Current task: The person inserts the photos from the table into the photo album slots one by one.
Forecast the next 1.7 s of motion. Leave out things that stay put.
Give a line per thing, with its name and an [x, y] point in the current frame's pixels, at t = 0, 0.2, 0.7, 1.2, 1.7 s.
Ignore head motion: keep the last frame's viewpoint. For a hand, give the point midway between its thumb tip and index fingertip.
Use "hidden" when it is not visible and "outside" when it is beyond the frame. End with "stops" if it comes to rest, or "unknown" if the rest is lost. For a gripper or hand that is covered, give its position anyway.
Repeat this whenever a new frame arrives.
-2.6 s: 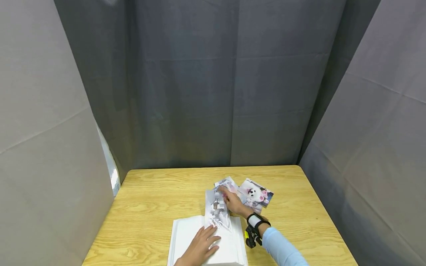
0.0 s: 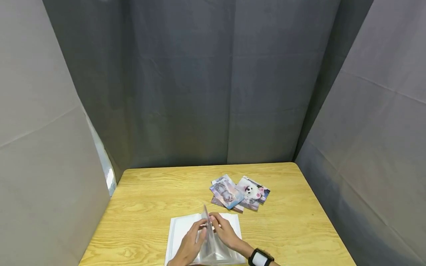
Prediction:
left hand: [207, 222] [192, 216] [178, 228] [183, 230] [189, 231]
right hand: [211, 215] [201, 230] [209, 233] [216, 230] [230, 211]

